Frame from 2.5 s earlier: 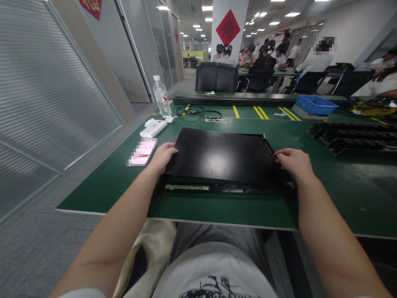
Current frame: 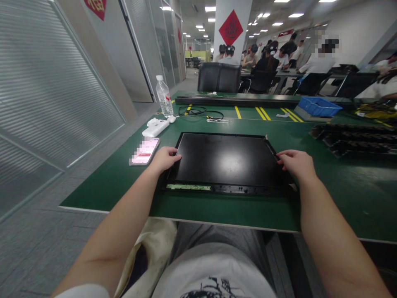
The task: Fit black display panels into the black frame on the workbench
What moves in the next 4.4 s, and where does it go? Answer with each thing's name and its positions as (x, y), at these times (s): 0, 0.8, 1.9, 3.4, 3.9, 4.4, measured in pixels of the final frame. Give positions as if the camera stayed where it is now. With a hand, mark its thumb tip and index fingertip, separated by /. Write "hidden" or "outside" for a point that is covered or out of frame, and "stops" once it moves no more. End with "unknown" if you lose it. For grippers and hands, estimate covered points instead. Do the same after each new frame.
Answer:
left hand: (181, 157)/(180, 156) (181, 157)/(180, 156) (181, 158)/(180, 155) (183, 160)/(183, 151) (186, 180)/(191, 164) (185, 183)/(193, 167)

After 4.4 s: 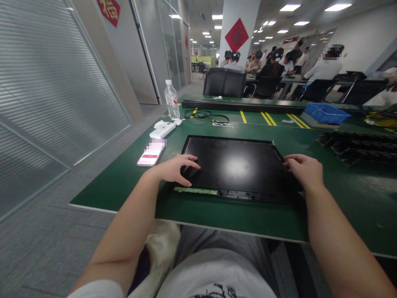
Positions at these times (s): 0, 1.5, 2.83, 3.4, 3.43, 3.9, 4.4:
left hand: (191, 186)/(199, 170) (187, 185)/(199, 165) (181, 159)/(185, 155) (181, 159)/(182, 155) (181, 160)/(182, 155) (181, 150)/(183, 144) (185, 146)/(182, 141)
right hand: (289, 162)/(284, 160) (285, 163)/(282, 164) (290, 172)/(282, 163) (287, 167)/(287, 165) (286, 167)/(286, 166) (284, 168)/(281, 166) (283, 168)/(280, 165)

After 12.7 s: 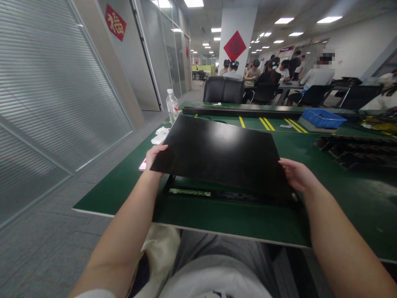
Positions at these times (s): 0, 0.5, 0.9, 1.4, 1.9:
left hand: (168, 146)/(175, 137) (172, 148)/(177, 135) (174, 150)/(181, 136) (176, 151)/(182, 143) (179, 152)/(181, 148)
right hand: (276, 165)/(273, 161) (281, 164)/(283, 157) stops

